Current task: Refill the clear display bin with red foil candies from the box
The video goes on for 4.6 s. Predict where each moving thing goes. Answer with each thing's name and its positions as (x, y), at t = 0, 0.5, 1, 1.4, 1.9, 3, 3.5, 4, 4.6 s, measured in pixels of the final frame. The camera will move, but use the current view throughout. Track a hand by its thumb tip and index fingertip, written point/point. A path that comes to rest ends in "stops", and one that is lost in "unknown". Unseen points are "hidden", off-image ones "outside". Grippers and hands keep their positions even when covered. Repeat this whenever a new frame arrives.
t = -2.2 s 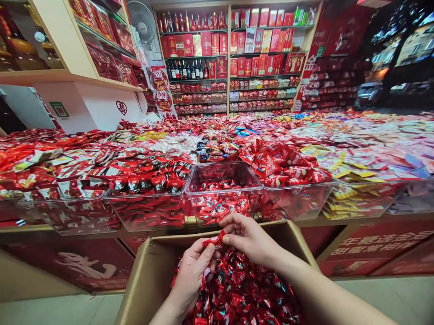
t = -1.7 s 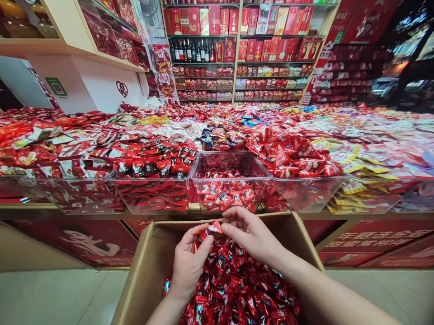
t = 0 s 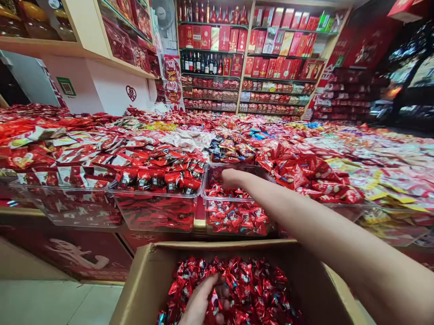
red foil candy: hidden hidden hidden (218, 308) (216, 291) (219, 279) (234, 168) hidden hidden
red foil candy: hidden hidden hidden hidden (206, 304) (212, 313) (206, 306) (210, 306) (208, 310)
left hand: (219, 274)/(222, 280) (222, 278)/(222, 282) (223, 281)/(224, 285) (223, 283)/(225, 287) (207, 270)/(213, 265) (218, 275)/(221, 280) (208, 272)/(216, 273) (218, 281)/(216, 282) (215, 288)/(217, 276)

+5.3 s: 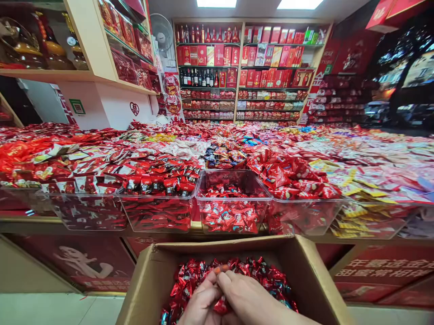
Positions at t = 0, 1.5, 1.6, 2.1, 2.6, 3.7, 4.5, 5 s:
red foil candy: (221, 304) (228, 176) hidden hidden hidden hidden hidden hidden
red foil candy: hidden hidden hidden hidden hidden (223, 296) (219, 282) (226, 265)
left hand: (224, 288)/(222, 267) (213, 320)/(215, 284) (212, 319)/(215, 284) (212, 322)/(217, 285) outside/(219, 285) (222, 308)/(232, 285) (215, 271)/(233, 282) (223, 276)/(218, 270)
right hand: (230, 318)/(220, 296) (229, 174)/(225, 175) (227, 178)/(226, 180) (224, 187)/(225, 186) (229, 316)/(226, 306) outside (228, 294)/(225, 291) (228, 263)/(230, 270)

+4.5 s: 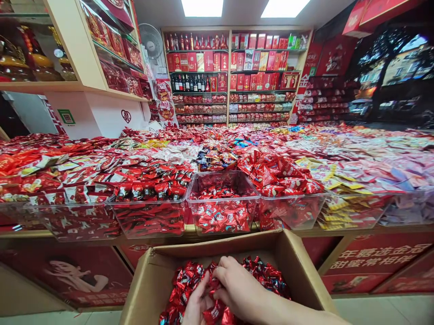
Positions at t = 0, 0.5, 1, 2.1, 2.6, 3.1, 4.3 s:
red foil candy: (213, 283) (219, 266) (212, 265) (214, 174) hidden hidden hidden
red foil candy: hidden (203, 281) (214, 284) (216, 289) (214, 288) (215, 285) (217, 276)
red foil candy: hidden (209, 301) (206, 299) (208, 307) (205, 295) (203, 285) hidden
left hand: (209, 273)/(228, 283) (216, 277)/(211, 272) (207, 269)/(214, 271) (211, 272)/(216, 272) (216, 278)/(220, 277) (202, 273)/(212, 268) (216, 281)/(219, 271)
right hand: (221, 294)/(218, 291) (220, 263)/(223, 271) (222, 266)/(213, 267) (221, 176)/(216, 178) unknown

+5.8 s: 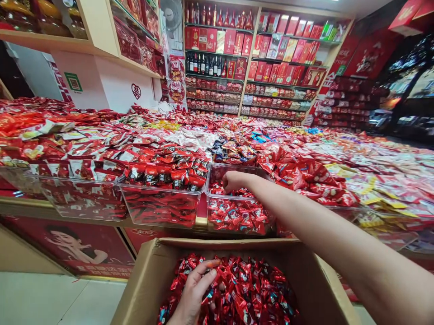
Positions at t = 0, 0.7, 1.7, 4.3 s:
red foil candy: hidden (223, 299) (231, 278) hidden
left hand: (217, 271)/(218, 264) (228, 279)/(224, 268) (230, 277)/(229, 278) (217, 273)/(218, 267)
right hand: (226, 194)/(227, 191) (238, 302)/(234, 293) (243, 291)/(234, 271) (232, 297)/(230, 287)

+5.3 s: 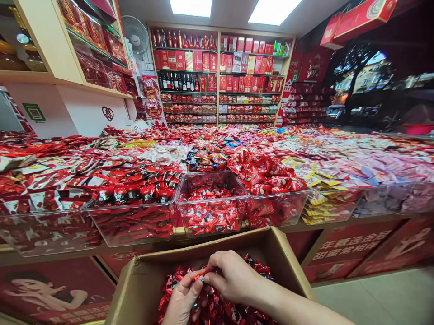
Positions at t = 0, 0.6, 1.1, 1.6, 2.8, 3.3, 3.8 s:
red foil candy: (201, 277) (198, 278) (208, 277) (206, 269) (193, 247) hidden hidden
left hand: (203, 280)/(205, 275) (196, 270)/(209, 276) (202, 284)/(202, 269) (203, 281)/(205, 283) (188, 280)/(191, 263) (196, 280)/(195, 270) (196, 277)/(194, 265)
right hand: (207, 278)/(207, 279) (209, 278)/(205, 283) (208, 285)/(200, 277) (210, 268)/(207, 256) (207, 248)/(205, 249) (209, 189)/(212, 188) unknown

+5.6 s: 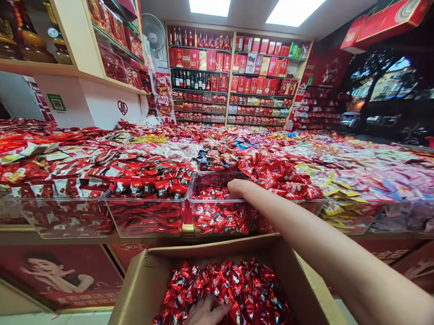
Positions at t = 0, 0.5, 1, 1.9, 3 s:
red foil candy: hidden hidden hidden (194, 302) (214, 268)
right hand: (229, 197)/(231, 194) (207, 281)/(214, 279) (225, 305)/(225, 295) (221, 271)/(217, 257) (216, 279)/(215, 265)

